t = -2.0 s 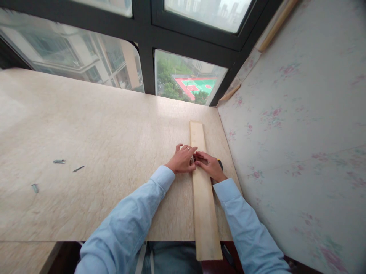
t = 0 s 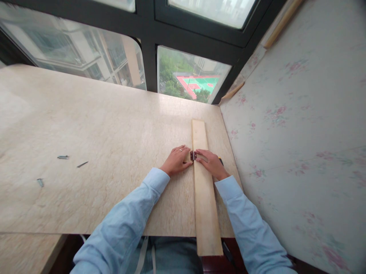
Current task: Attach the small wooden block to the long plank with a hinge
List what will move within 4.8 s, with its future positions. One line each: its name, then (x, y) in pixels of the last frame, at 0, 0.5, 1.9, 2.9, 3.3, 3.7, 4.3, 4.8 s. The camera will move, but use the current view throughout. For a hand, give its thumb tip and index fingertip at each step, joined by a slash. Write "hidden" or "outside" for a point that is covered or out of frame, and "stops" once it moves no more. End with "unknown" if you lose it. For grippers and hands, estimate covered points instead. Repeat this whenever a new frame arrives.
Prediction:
left hand: (191, 163)/(191, 151) (191, 163)/(192, 151) (182, 171)/(189, 166) (181, 169)/(183, 161) (180, 170)/(181, 161) (180, 171)/(181, 163) (180, 172)/(180, 162) (186, 169)/(187, 160)
right hand: (197, 159)/(194, 151) (197, 159)/(194, 150) (198, 161)/(194, 154) (192, 160)/(188, 153) (189, 161)/(189, 157) (187, 162)/(187, 157) (189, 161)/(183, 155) (188, 160)/(186, 155)

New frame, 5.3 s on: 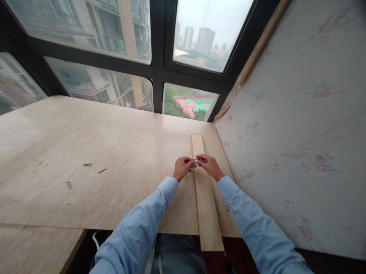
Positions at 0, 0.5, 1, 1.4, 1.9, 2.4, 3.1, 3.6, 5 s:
small metal screw: (69, 185) (69, 185) (69, 185) (69, 185) (69, 185) (69, 185) (69, 185) hidden (136, 171)
left hand: (194, 162)/(194, 162) (193, 162)/(194, 162) (192, 162)/(192, 159) (192, 162)/(192, 159) (193, 162)/(192, 160) (194, 164)/(194, 162) (165, 174)/(167, 170) (74, 187)/(74, 181) (134, 173)/(138, 168)
right hand: (196, 161)/(195, 158) (195, 166)/(193, 161) (196, 166)/(194, 161) (197, 166)/(194, 160) (197, 166)/(194, 161) (197, 166)/(193, 161) (196, 167)/(193, 165) (187, 175)/(186, 170) (187, 198)/(182, 195)

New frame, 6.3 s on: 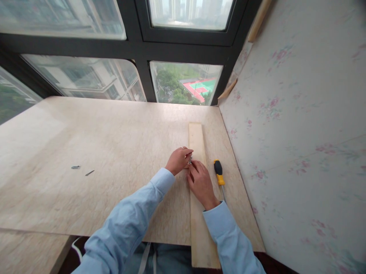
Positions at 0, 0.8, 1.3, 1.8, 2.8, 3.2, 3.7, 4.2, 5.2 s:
left hand: (191, 154)/(194, 153) (193, 155)/(194, 156) (190, 156)/(194, 157) (193, 155)/(195, 151) (192, 154)/(195, 155) (190, 156)/(194, 155) (191, 157)/(193, 157) (189, 157)/(191, 158) (184, 168)/(187, 162)
right hand: (190, 173)/(186, 164) (190, 173)/(186, 164) (190, 174)/(185, 164) (190, 173)/(186, 164) (190, 174)/(187, 164) (189, 174)/(186, 165) (188, 174)/(186, 164) (188, 174)/(184, 165) (192, 155)/(189, 154)

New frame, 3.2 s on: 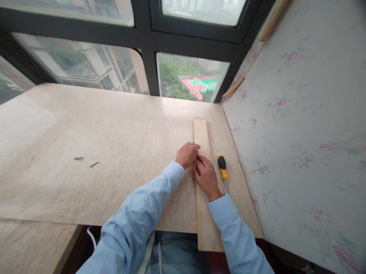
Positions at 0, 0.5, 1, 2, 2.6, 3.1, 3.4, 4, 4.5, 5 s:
left hand: (196, 150)/(199, 150) (197, 151)/(198, 152) (195, 152)/(196, 153) (190, 162)/(192, 156) (189, 163)/(193, 157) (190, 163)/(192, 157) (190, 163)/(192, 157) (188, 164)/(190, 161) (183, 172)/(189, 167) (196, 180)/(194, 175)
right hand: (196, 168)/(192, 159) (194, 167)/(192, 158) (194, 168)/(191, 159) (198, 149)/(194, 149) (195, 149)/(197, 152) (195, 149)/(198, 152) (195, 150)/(197, 151) (203, 168)/(201, 165) (205, 179)/(202, 177) (203, 176)/(207, 164)

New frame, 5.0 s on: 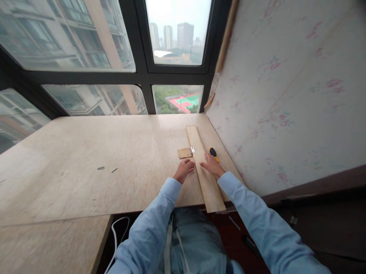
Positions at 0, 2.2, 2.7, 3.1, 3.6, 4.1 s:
left hand: (195, 163)/(193, 161) (196, 153)/(194, 154) (194, 151)/(194, 151) (194, 150)/(192, 149) stops
right hand: (200, 163)/(202, 155) (199, 153)/(201, 148) (196, 148)/(199, 143) stops

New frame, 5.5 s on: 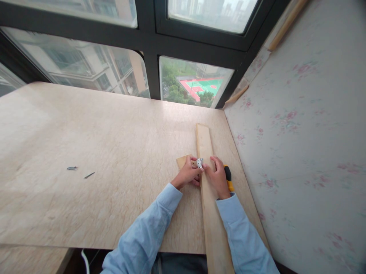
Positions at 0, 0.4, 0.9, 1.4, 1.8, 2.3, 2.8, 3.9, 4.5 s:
left hand: (205, 169)/(196, 162) (206, 169)/(199, 164) (203, 165)/(199, 165) (199, 162)/(197, 165) (199, 162)/(198, 165) (200, 162)/(198, 165) (199, 162)/(198, 165) (203, 165)/(198, 167) (203, 168)/(199, 167)
right hand: (206, 164)/(210, 157) (205, 164)/(209, 158) (205, 164)/(209, 158) (205, 164)/(208, 157) (204, 166)/(202, 158) (204, 165)/(202, 158) (204, 165)/(202, 158) (230, 178)/(231, 169) (227, 181)/(227, 179)

